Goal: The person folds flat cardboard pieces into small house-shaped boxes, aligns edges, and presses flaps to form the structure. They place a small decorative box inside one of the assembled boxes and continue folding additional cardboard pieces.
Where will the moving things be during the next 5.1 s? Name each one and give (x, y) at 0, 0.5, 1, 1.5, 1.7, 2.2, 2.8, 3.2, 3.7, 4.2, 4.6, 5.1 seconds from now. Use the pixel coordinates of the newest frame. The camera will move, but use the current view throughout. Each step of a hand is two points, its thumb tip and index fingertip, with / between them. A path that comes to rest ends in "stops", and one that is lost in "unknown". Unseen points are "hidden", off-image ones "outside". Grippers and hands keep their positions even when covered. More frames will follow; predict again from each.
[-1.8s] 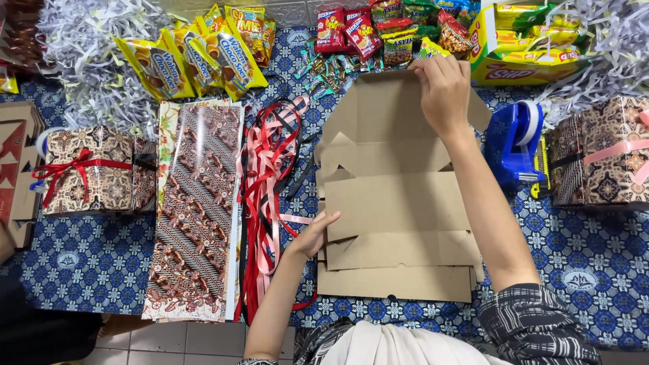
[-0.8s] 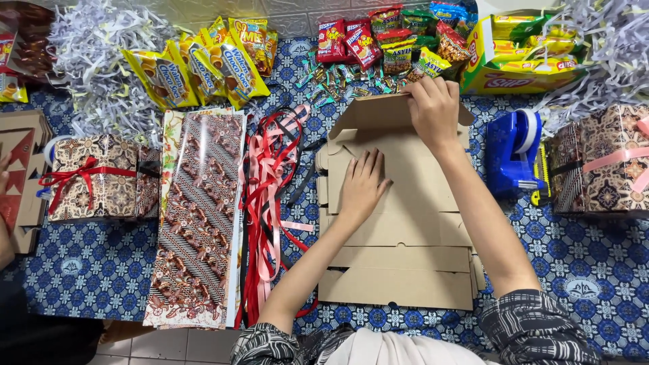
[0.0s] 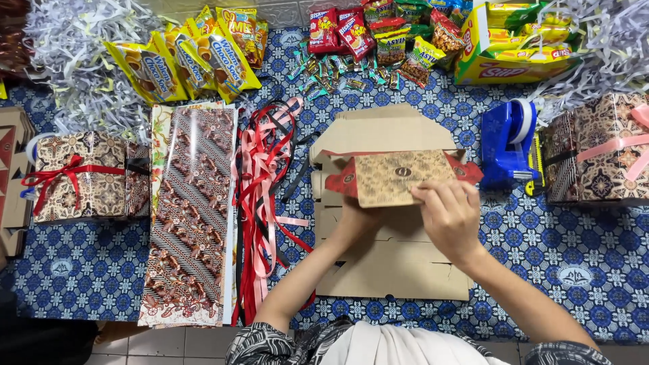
left hand: (398, 192)/(378, 166) (397, 212)/(391, 195) (369, 238)/(360, 232) (407, 231)/(394, 232) (385, 182)/(379, 157) (378, 185)/(373, 158) (380, 189)/(374, 160) (378, 187)/(371, 156) (380, 185)/(373, 157) (380, 186)/(374, 157) (403, 178)/(394, 154) (415, 182)/(408, 154)
right hand: (420, 191)/(417, 194) (413, 240)/(395, 215) (403, 250)/(391, 209) (398, 249)/(391, 215) (393, 245)/(390, 215) (387, 190)/(392, 196) (357, 175)/(360, 150) (366, 168)/(375, 139) (391, 175)/(394, 146) (409, 175)/(411, 152) (410, 177)/(407, 157) (413, 182)/(404, 160)

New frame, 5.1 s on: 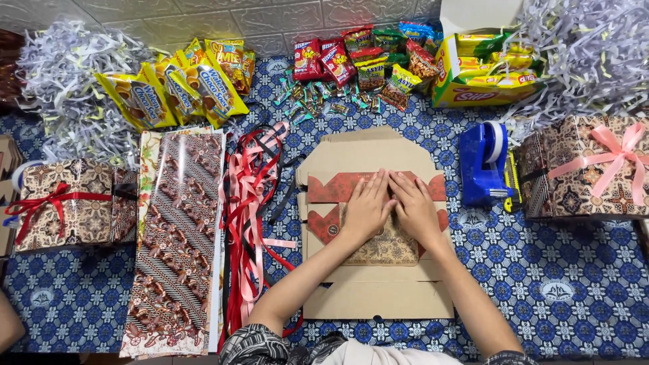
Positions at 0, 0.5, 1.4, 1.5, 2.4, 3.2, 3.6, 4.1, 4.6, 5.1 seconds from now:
left hand: (397, 201)/(389, 174) (358, 203)/(346, 175) (357, 201)/(344, 175) (357, 202)/(343, 174) (393, 204)/(388, 179) (356, 202)/(350, 179) (353, 203)/(350, 177) (357, 200)/(350, 174) (347, 195)/(347, 175) (336, 196)/(338, 177)
right hand: (395, 201)/(386, 179) (394, 196)/(392, 170) (385, 190)/(381, 177) (400, 185)/(397, 173) (408, 197)/(406, 174) (317, 214)/(312, 189) (345, 197)/(339, 177) (383, 184)/(381, 169) (402, 187)/(406, 168) (411, 187)/(414, 168)

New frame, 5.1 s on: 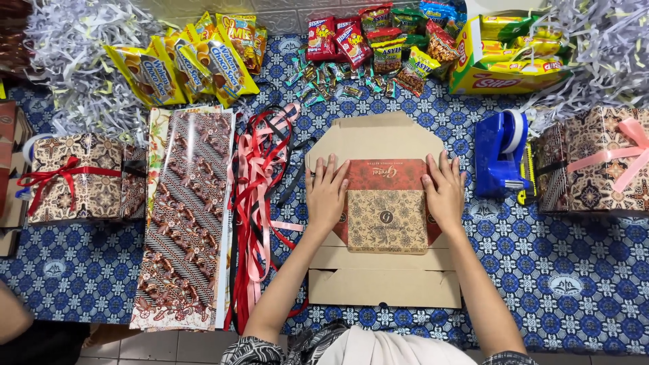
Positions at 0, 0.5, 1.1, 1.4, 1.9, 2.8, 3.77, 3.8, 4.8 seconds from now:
flat cardboard box blank with red patterned outside: (386, 203) (387, 203) (386, 205) (384, 205) (385, 200) (383, 178) (381, 190) (381, 190) (383, 208)
left hand: (347, 181)/(349, 161) (338, 183)/(343, 165) (332, 223)/(341, 209) (325, 222)/(324, 204) (330, 226)/(318, 200) (337, 236)/(344, 217) (347, 245)/(352, 221) stops
right hand: (423, 175)/(429, 155) (395, 240)/(393, 216) (392, 255)/(391, 227) (393, 253)/(389, 226) (420, 164)/(410, 154) (376, 88)/(380, 86) (389, 103)/(385, 99) (390, 106)/(386, 102) (390, 200)/(388, 189)

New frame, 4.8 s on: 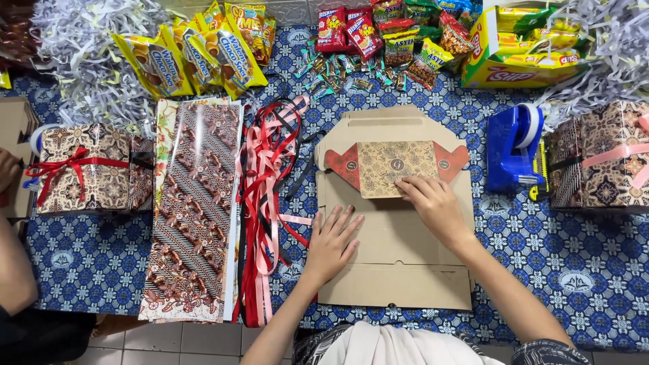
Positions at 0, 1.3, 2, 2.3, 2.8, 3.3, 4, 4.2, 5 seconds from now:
left hand: (358, 240)/(364, 217) (386, 165)/(380, 140) (380, 169)/(379, 143) (381, 166)/(376, 140) (382, 166)/(376, 139) (437, 162)/(432, 137) (369, 163)/(370, 141) stops
right hand: (403, 196)/(400, 184) (405, 199)/(398, 190) (366, 163)/(365, 138) (378, 158)/(378, 134) (417, 157)/(425, 133) (423, 163)/(426, 144) (408, 159)/(419, 130) (370, 157)/(378, 133) (409, 157)/(420, 134)

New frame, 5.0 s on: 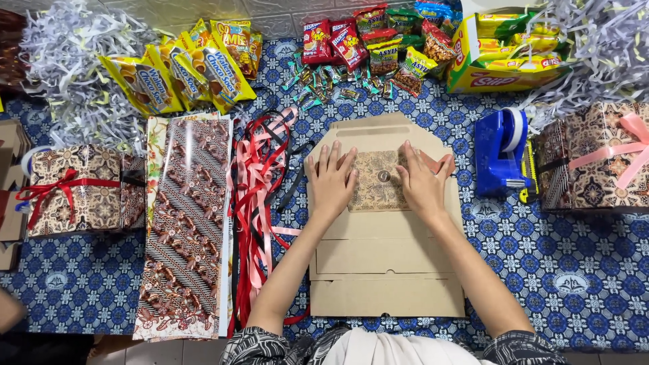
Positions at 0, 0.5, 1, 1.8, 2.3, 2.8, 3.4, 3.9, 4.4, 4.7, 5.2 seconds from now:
flat cardboard box blank with red patterned outside: (385, 211) (386, 213) (385, 213) (385, 214) (382, 209) (383, 190) stops
left hand: (355, 172)/(356, 150) (356, 172)/(352, 149) (348, 170)/(340, 150) (330, 177)/(314, 155) (337, 181)/(315, 161) (365, 187)/(361, 162) (365, 186)/(361, 162) (409, 160)/(407, 136) (407, 158)/(406, 135) (402, 153)/(403, 129) (404, 161)/(405, 138)
right hand: (395, 166)/(406, 142) (395, 168)/(419, 145) (410, 166)/(431, 144) (390, 237)/(399, 237) (401, 162)/(406, 147) (398, 141)/(415, 117) (434, 134)/(417, 133) (420, 156)/(413, 142) (443, 151)/(443, 148) (437, 157)/(441, 132) (408, 189)/(402, 176)

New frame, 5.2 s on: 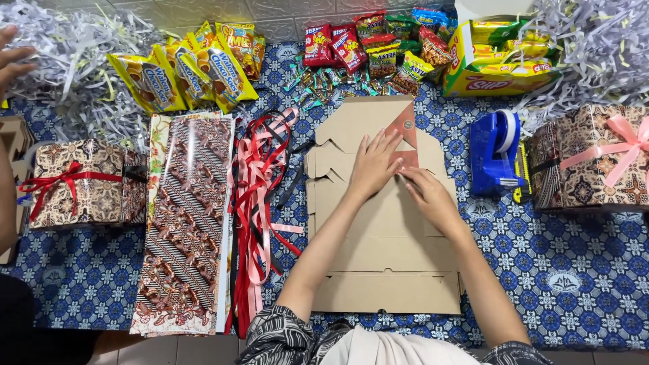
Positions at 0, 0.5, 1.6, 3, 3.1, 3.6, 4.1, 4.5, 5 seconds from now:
flat cardboard box blank with red patterned outside: (383, 187) (384, 187) (376, 179) stops
left hand: (401, 159)/(403, 136) (402, 160)/(402, 137) (418, 155)/(407, 130) (412, 148)/(415, 128) (413, 148)/(417, 129) (424, 135)/(420, 127) (427, 131)/(419, 110) (424, 130)/(418, 109) (421, 125)/(419, 102)
right hand: (405, 185)/(399, 172) (441, 172)/(441, 179) (432, 232)/(439, 236) (385, 215)/(408, 189) (384, 216)/(407, 189) (383, 216)/(406, 190) (384, 215)/(404, 187) (379, 209)/(403, 186) (377, 209)/(402, 177)

